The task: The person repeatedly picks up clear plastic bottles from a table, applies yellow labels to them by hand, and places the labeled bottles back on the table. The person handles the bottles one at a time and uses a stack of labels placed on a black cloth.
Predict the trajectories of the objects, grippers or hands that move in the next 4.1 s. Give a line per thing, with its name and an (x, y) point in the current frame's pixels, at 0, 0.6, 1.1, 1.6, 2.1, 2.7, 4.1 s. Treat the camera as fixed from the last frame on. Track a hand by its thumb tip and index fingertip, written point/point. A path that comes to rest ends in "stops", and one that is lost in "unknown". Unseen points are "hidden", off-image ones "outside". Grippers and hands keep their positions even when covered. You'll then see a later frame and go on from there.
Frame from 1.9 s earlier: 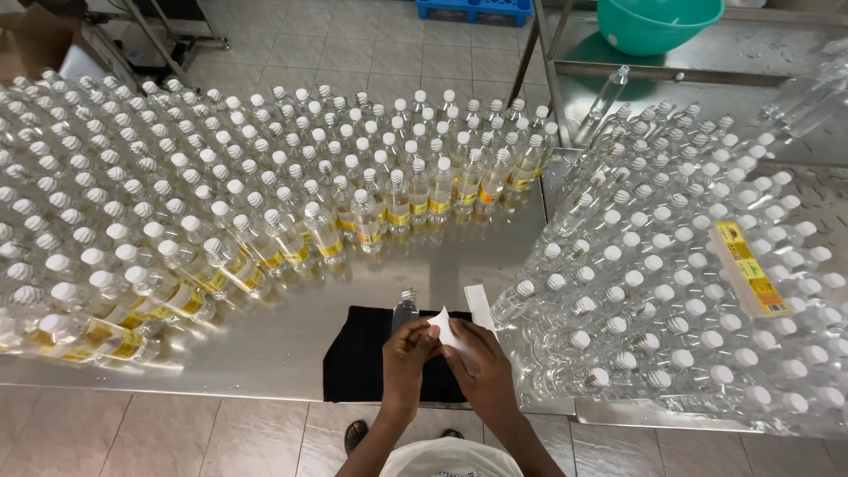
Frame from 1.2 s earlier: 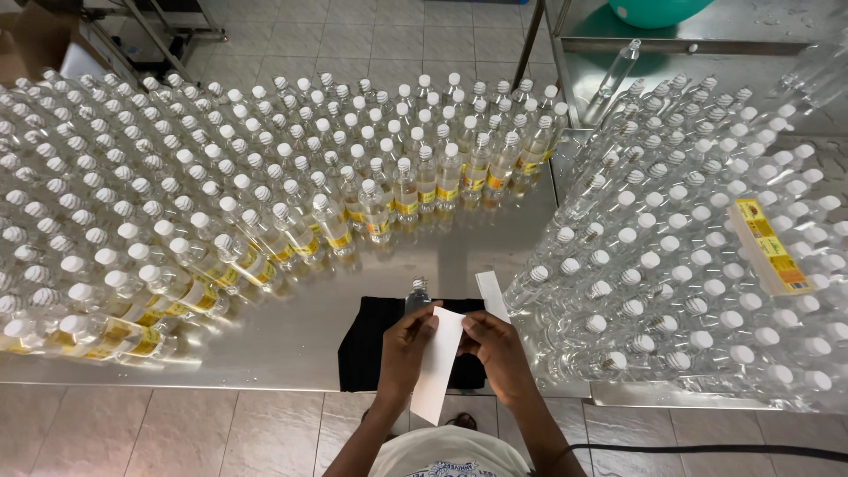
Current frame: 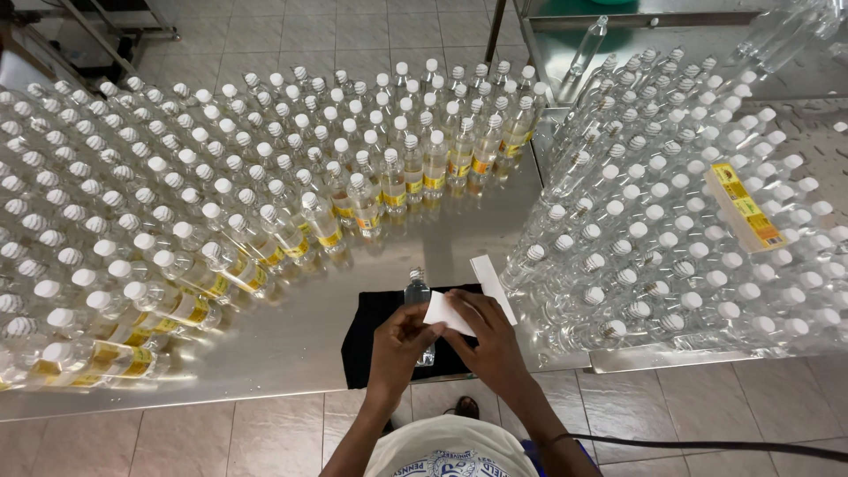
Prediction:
yellow label: (450, 315) (453, 321) (454, 353) (446, 375) (472, 342) (455, 346) (455, 349)
left hand: (443, 327)/(436, 306) (435, 319)/(433, 305) (441, 322)/(437, 298) (445, 323)/(438, 303) (447, 319)/(449, 312) (446, 318)/(450, 313) (460, 333)/(455, 311)
right hand: (441, 329)/(449, 296) (445, 330)/(449, 300) (466, 317)/(465, 327) (463, 323)/(463, 331) (478, 307)/(483, 294) (454, 325)/(451, 313) (478, 312)/(478, 307)

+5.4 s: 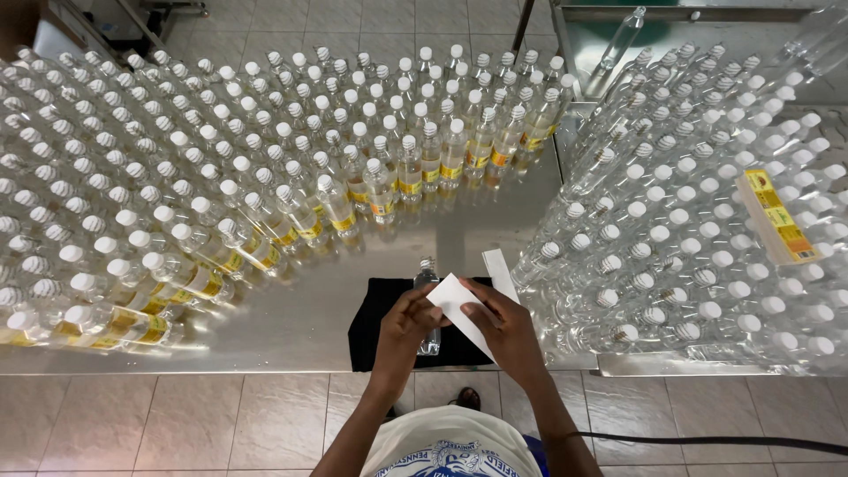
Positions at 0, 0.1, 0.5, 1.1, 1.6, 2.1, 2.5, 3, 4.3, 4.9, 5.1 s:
yellow label: (464, 313) (456, 313) (455, 316) (453, 320) (418, 302) (443, 328) (469, 338) (460, 305) (429, 300) (421, 319) (421, 322)
white label backing strip: hidden hidden hidden hidden (459, 321) (429, 369) (450, 318) (513, 306) stops
left hand: (440, 312)/(436, 287) (442, 310)/(443, 297) (444, 311)/(442, 299) (451, 311)/(457, 305) (397, 290)/(402, 282) (440, 302)/(432, 283) (465, 332)/(456, 293) (425, 291)/(435, 286) (420, 309)/(421, 314) (412, 324)/(409, 335) (414, 326)/(411, 339)
right hand: (465, 306)/(461, 280) (460, 315)/(456, 284) (451, 329)/(454, 293) (464, 305)/(454, 301) (479, 325)/(474, 330) (467, 315)/(460, 311) (466, 319)/(463, 307) (562, 313)/(555, 309) (453, 336)/(442, 342) (436, 321)/(444, 323) (437, 324)/(444, 328)

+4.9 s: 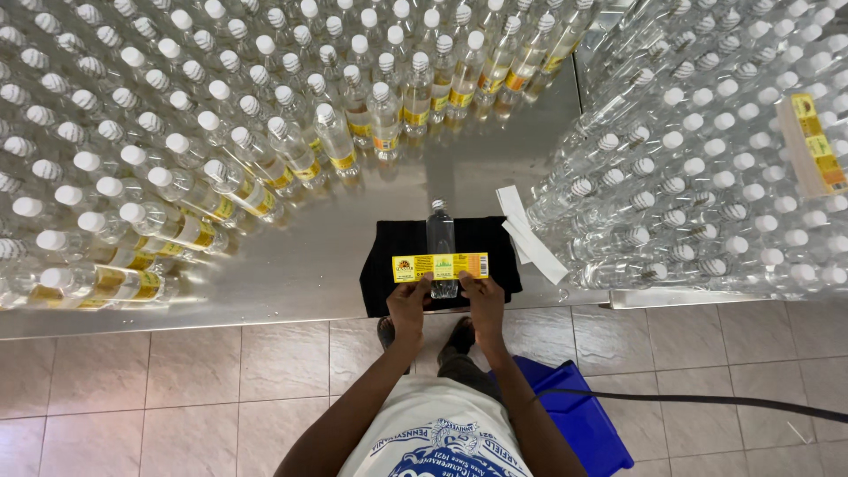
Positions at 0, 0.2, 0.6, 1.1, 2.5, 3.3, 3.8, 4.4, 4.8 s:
clear plastic bottle: (441, 249) (441, 249) (441, 249) (441, 249) (376, 252) (373, 162) (356, 135) stops
yellow label: (440, 266) (439, 268) (440, 269) (441, 269) (397, 273) (379, 182) hidden hidden hidden
left hand: (432, 272)/(429, 283) (433, 274)/(429, 286) (433, 271)/(430, 284) (434, 271)/(432, 284) (416, 284)/(406, 264) (392, 180)/(361, 168) (390, 173)/(380, 174) (522, 247)/(511, 234) (586, 206)/(556, 179)
right hand: (457, 268)/(463, 268) (457, 271)/(462, 272) (458, 271)/(462, 273) (460, 273)/(465, 275) (401, 295)/(412, 259) (550, 313)/(556, 294) (770, 270)/(762, 262) (815, 157)/(829, 148) outside

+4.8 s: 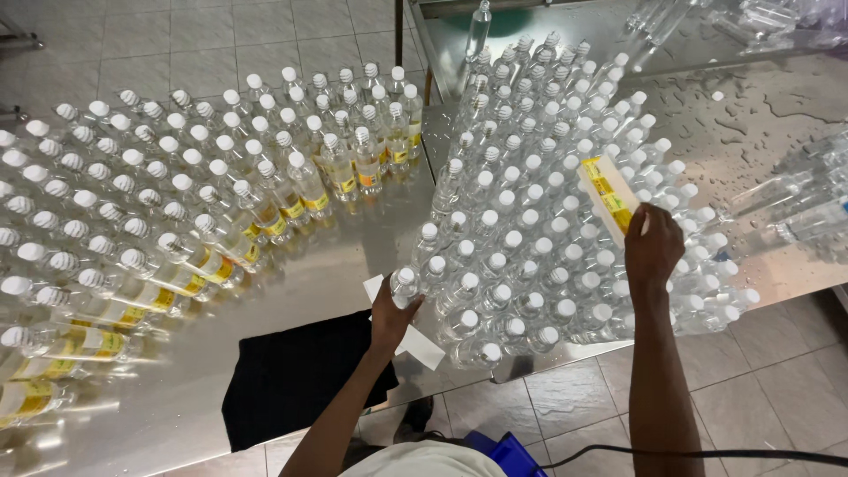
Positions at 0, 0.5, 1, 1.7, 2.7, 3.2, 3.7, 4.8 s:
clear plastic bottle: (403, 290) (354, 320) (298, 368) (302, 375) (285, 367) stops
yellow label: (610, 196) (382, 392) (285, 435) (324, 377) (321, 350) (334, 369) (320, 375) (311, 388)
left hand: (425, 294)/(399, 270) (379, 329)/(343, 304) (321, 385)/(297, 344) (318, 367)/(299, 370) (295, 345)/(309, 338) (302, 354)/(311, 348) (302, 367)/(311, 354) (302, 368)/(305, 340)
right hand: (641, 206)/(641, 204) (402, 326)/(402, 285) (298, 365)/(306, 336) (343, 390)/(339, 397) (351, 359)/(343, 345) (322, 369)/(326, 336) (308, 380)/(303, 349) (356, 381)/(352, 360)

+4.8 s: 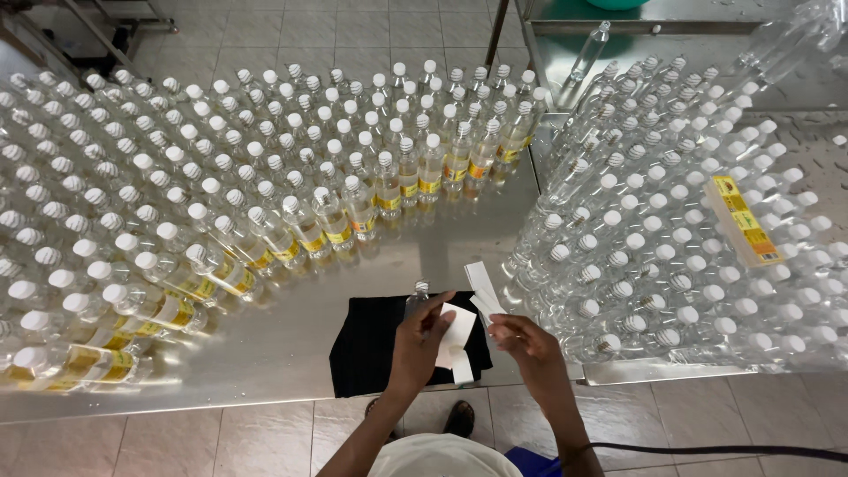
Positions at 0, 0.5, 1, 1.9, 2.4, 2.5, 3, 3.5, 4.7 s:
yellow label: (454, 337) (482, 339) (498, 354) (533, 334) (429, 323) (423, 326) (406, 348) stops
white label backing strip: (461, 366) (491, 318) (480, 341) (506, 310) stops
left hand: (452, 316)/(452, 293) (446, 339)/(460, 321) (474, 326)/(487, 343) (532, 362)/(513, 335) (415, 324)/(417, 321) (410, 328)/(412, 331) (399, 348)/(387, 352) stops
right hand: (497, 337)/(491, 320) (503, 331)/(498, 330) (500, 350)/(496, 342) (539, 341)/(539, 332) (439, 372)/(428, 369) (441, 358)/(431, 356) (422, 354)/(426, 358) (422, 356)/(431, 356) (426, 360)/(447, 352)

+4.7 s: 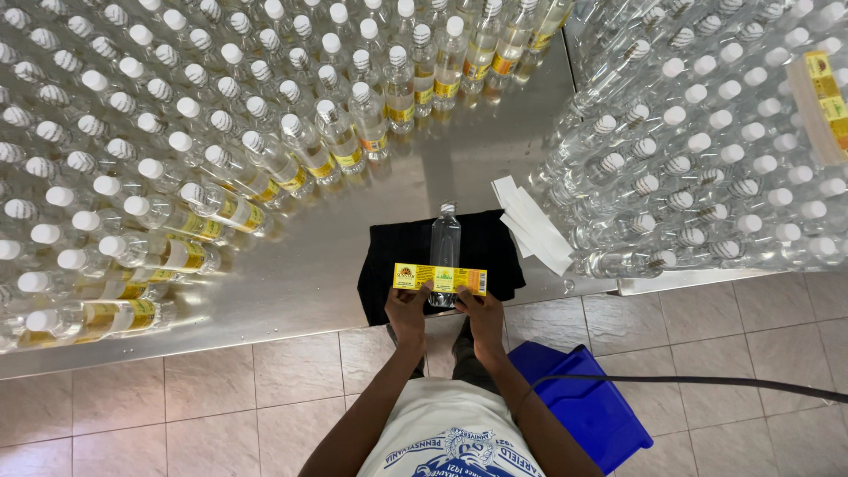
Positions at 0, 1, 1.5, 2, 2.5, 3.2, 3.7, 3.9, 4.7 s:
clear plastic bottle: (444, 254) (431, 232) (375, 259) (333, 270) (230, 248) hidden hidden hidden hidden
yellow label: (440, 280) (456, 265) (417, 272) (356, 285) (249, 253) hidden hidden hidden hidden
left hand: (435, 279)/(418, 280) (447, 280)/(418, 257) (417, 293)/(397, 260) (364, 300)/(349, 273) (259, 251)/(208, 258) (319, 265)/(283, 258) (469, 260)/(445, 244) (575, 277)/(565, 259) (660, 287)/(640, 241)
right hand: (461, 286)/(479, 275) (439, 287)/(468, 265) (416, 311)/(426, 278) (357, 299)/(361, 248) (477, 281)/(477, 263) (739, 245)/(739, 230) (840, 134)/outside (843, 135)/outside outside

